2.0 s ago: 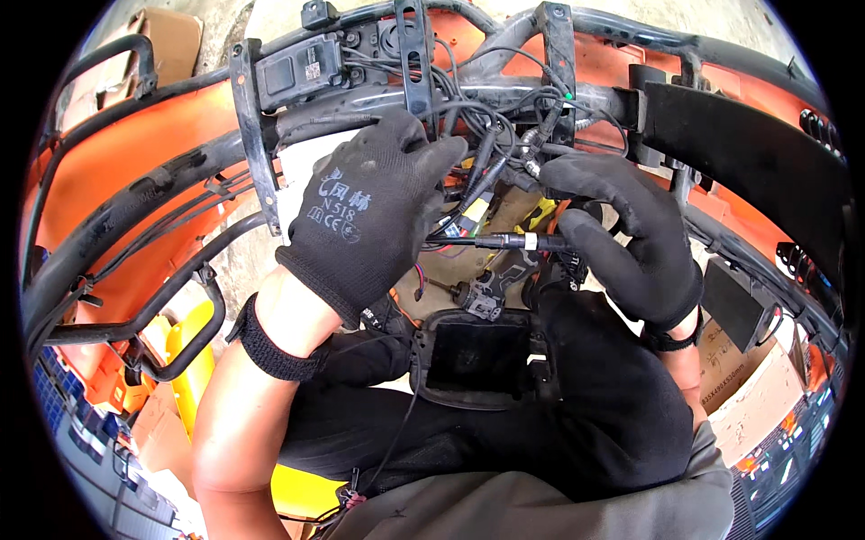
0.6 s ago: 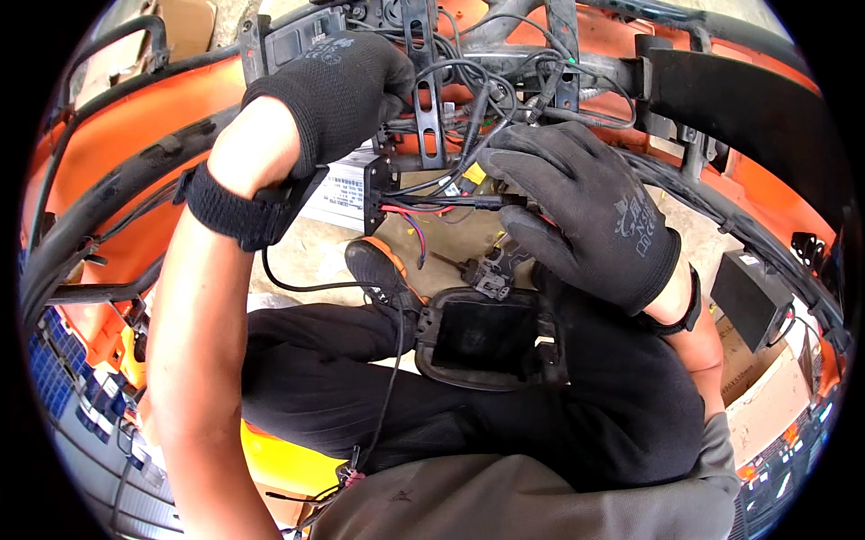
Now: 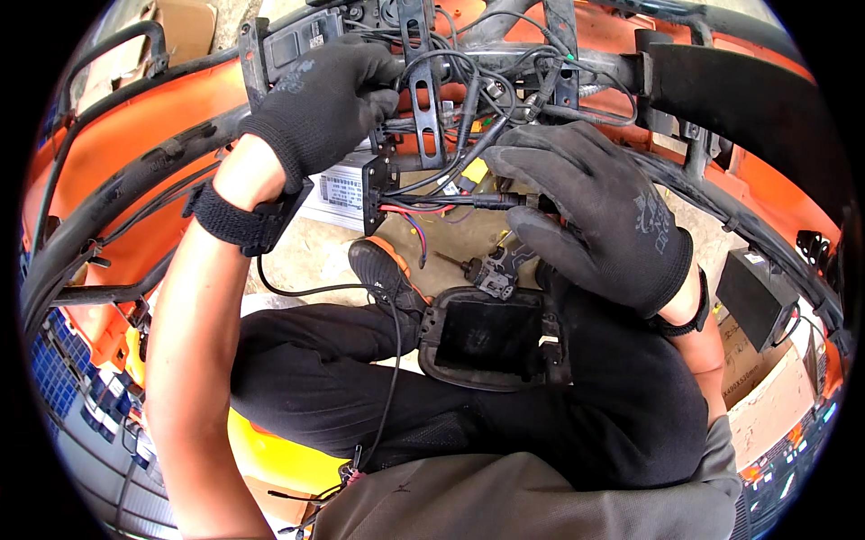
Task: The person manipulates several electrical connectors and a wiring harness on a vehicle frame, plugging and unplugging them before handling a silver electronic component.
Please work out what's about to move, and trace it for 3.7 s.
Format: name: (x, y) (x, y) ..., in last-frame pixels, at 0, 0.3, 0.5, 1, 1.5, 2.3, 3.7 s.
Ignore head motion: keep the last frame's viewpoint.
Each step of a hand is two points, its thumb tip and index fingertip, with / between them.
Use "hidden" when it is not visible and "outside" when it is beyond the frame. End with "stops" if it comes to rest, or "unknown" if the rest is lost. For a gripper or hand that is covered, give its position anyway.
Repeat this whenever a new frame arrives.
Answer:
left hand: (384, 90)/(391, 77) (395, 90)/(397, 67) (390, 91)/(388, 73) (387, 107)/(400, 91) (394, 82)/(395, 79) (388, 94)/(399, 70) (384, 84)/(386, 76)
right hand: (525, 220)/(502, 151) (527, 219)/(503, 155) (531, 221)/(507, 152) (532, 219)/(508, 148) (536, 221)/(510, 153) (533, 220)/(507, 152) (545, 225)/(520, 157)

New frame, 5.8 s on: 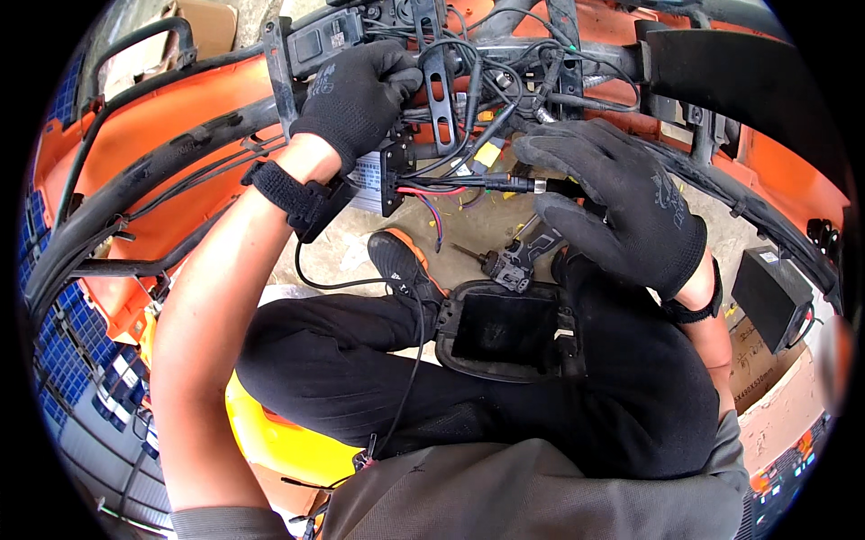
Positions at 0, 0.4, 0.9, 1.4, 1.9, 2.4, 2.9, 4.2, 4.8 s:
black cable with yellow-tipped plug: (420, 59) (419, 59) (412, 67) (393, 94) (407, 77) (413, 64) (425, 55) (454, 143) (454, 142)
left hand: (415, 82)/(408, 82) (414, 82)/(407, 82) (400, 86)/(386, 82) (377, 106)/(387, 95) (394, 92)/(386, 88) (390, 93)/(384, 84) (432, 72)/(393, 81) (429, 189)/(449, 143) (445, 188)/(452, 154)
right hand: (553, 208)/(533, 146) (554, 208)/(534, 144) (554, 207)/(532, 142) (552, 207)/(531, 144) (548, 207)/(532, 143) (550, 208)/(535, 142) (557, 205)/(533, 140) (560, 185)/(531, 169) (560, 189)/(532, 169)

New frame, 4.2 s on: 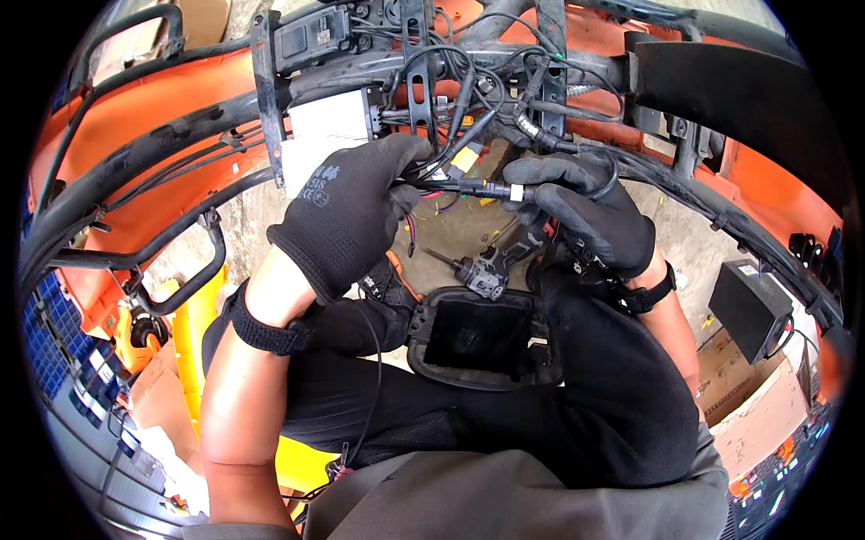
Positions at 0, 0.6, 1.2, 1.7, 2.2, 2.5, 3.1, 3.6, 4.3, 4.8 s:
black cable with yellow-tipped plug: (431, 146) (432, 144) (385, 109) hidden hidden hidden (440, 153) (459, 168) (460, 171) (465, 174)
left hand: (404, 191)/(427, 146) (420, 191)/(428, 156) (359, 149)/(386, 127) (422, 192)/(425, 150) (452, 213)/(458, 193) (464, 221)/(467, 202) (432, 174)/(453, 150) (438, 190)/(457, 161) (440, 191)/(457, 164) (455, 192)/(461, 164)
right hand: (537, 192)/(508, 174) (537, 196)/(509, 175) (537, 198)/(513, 177) (542, 213)/(517, 181) (552, 224)/(526, 186) (560, 227)/(533, 188) (546, 224)/(516, 186) (542, 228)/(514, 191) stops

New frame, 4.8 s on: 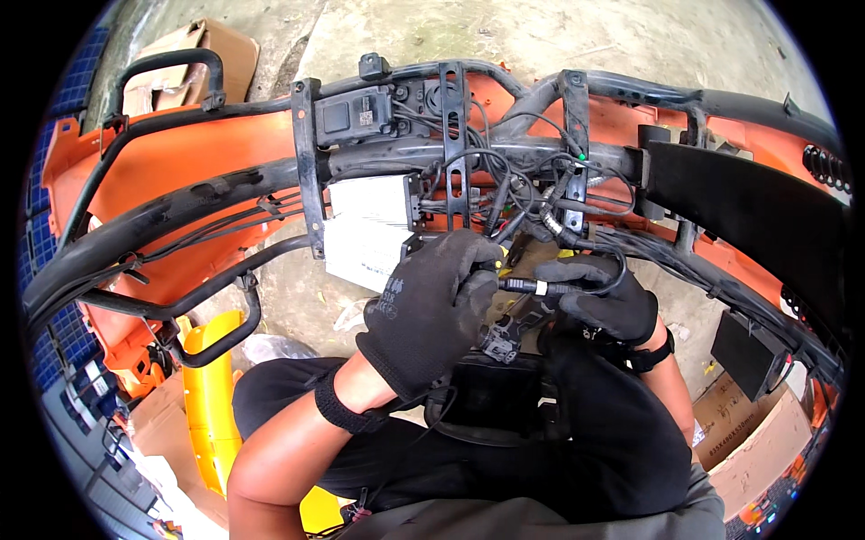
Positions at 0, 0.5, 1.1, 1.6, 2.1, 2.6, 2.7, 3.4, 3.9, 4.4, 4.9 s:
silver controller box: (362, 252) (362, 252) (362, 252) (362, 252) (362, 252) (358, 239) (356, 240) (352, 245) (364, 258) (389, 285) (413, 310)
black wiring harness with white band: (541, 288) (539, 287) (534, 288) (534, 289) (533, 297) (533, 293) (533, 284) (528, 280) (541, 289) (559, 292) (575, 295)
black cable with yellow-tipped plug: (497, 265) (478, 266) (474, 270) (478, 289) (448, 257) (463, 250) (454, 245) (429, 257) (476, 288) (479, 298) (528, 309)
left hand: (488, 281)/(494, 256) (489, 277)/(483, 265) (487, 282)/(480, 270) (486, 294)/(477, 285) (464, 257)/(464, 227) (460, 264)/(450, 261) (461, 261)/(446, 259) (456, 265)/(439, 258) (467, 282)/(465, 259) (475, 308)/(465, 291) (505, 319)/(495, 303)
right hand: (563, 306)/(541, 275) (561, 305)/(538, 273) (559, 305)/(536, 272) (558, 310)/(535, 275) (562, 324)/(536, 279) (568, 333)/(537, 274) (571, 328)/(539, 268) (585, 335)/(564, 307) (581, 324)/(572, 267) (541, 300)/(518, 276) (550, 236)/(535, 178)

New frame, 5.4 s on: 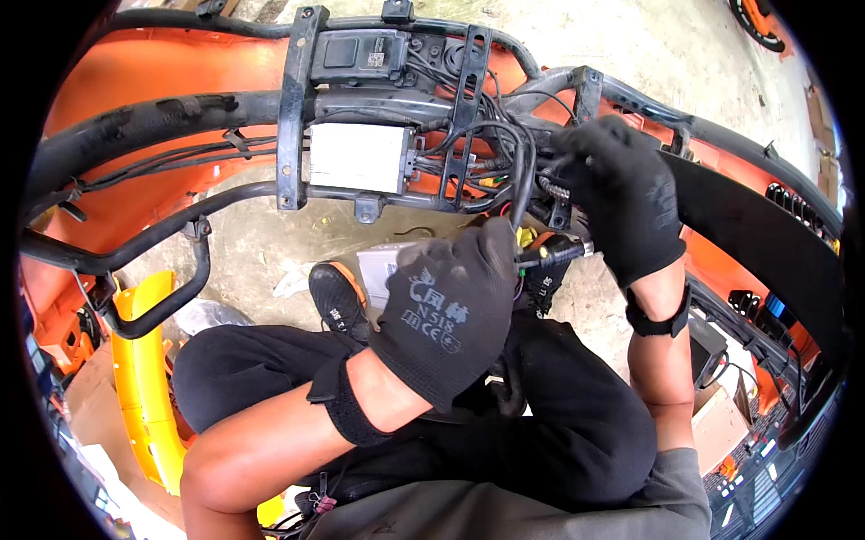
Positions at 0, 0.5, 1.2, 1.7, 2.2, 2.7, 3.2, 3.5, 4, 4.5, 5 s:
silver controller box: (383, 270) (386, 265) (380, 245) (405, 242) (398, 245) (401, 235) (408, 228) (393, 231) (387, 233) (386, 232) (397, 251)
black wiring harness with white band: (587, 248) (582, 250) (567, 250) (566, 250) (562, 259) (569, 251) (558, 263) (552, 276) (556, 267) (563, 263) (592, 247)
black cable with yellow-tipped plug: (542, 252) (539, 258) (508, 245) (493, 250) (501, 268) (504, 255) (495, 258) (500, 267) (504, 252) (515, 251) hidden
thin black cable with green-tipped plug: hidden hidden (575, 107) (571, 97) (576, 115) (568, 111) (585, 146) stops
left hand: (492, 266)/(487, 253) (494, 269)/(491, 254) (477, 256)/(468, 239) (479, 270)/(471, 241) (476, 281)/(475, 234) (475, 268)/(478, 211) (467, 267)/(474, 226) (461, 266)/(474, 224) (463, 262)/(472, 215) (466, 261)/(479, 205) (504, 263)/(510, 202)
right hand: (573, 162)/(568, 141) (574, 190)/(563, 156) (578, 116)/(580, 118) (594, 126)/(583, 103) (584, 135)/(586, 113) (589, 141)/(582, 109) (584, 186)/(585, 173) (578, 204)/(583, 188) (593, 176)/(597, 164) (590, 160)/(599, 163) (604, 148)/(608, 127)

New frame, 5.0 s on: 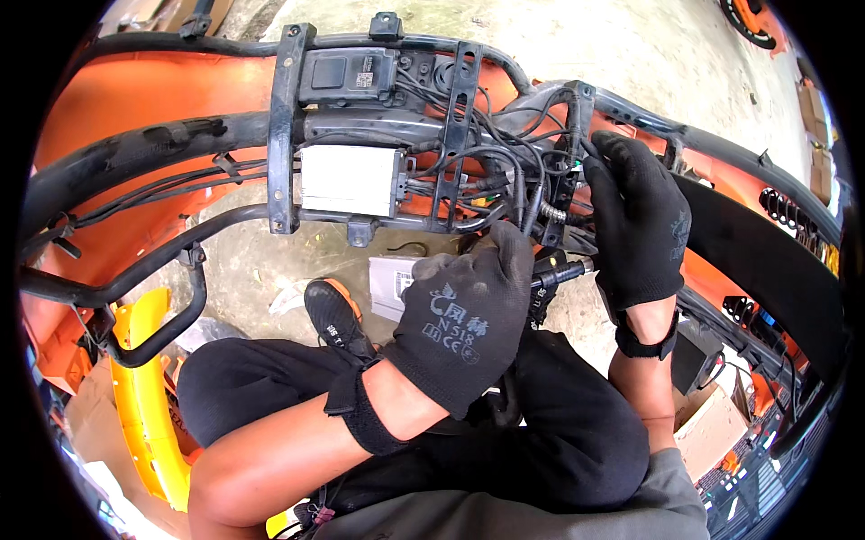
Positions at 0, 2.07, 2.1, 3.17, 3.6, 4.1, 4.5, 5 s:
silver controller box: (392, 283) (414, 305) (413, 306) (402, 309) (402, 319) (449, 343) (483, 359) (468, 356)
black wiring harness with white band: (585, 266) (578, 276) (577, 276) (581, 271) (583, 272) (578, 262) (568, 248) (556, 240)
black cable with yellow-tipped plug: hidden hidden hidden (545, 273) (533, 289) (514, 267) (497, 247) hidden
left hand: (498, 283)/(503, 223) (521, 308)/(512, 244) (521, 308)/(512, 245) (505, 307)/(507, 240) (509, 312)/(509, 245) (509, 306)/(505, 262) (523, 301)/(510, 269) (492, 291)/(499, 275)
right hand: (597, 165)/(601, 144) (591, 185)/(591, 151) (589, 185)/(590, 152) (582, 204)/(582, 168) (586, 213)/(585, 177) (598, 415)/(581, 397) (493, 369)/(464, 316) (473, 376)/(432, 316)

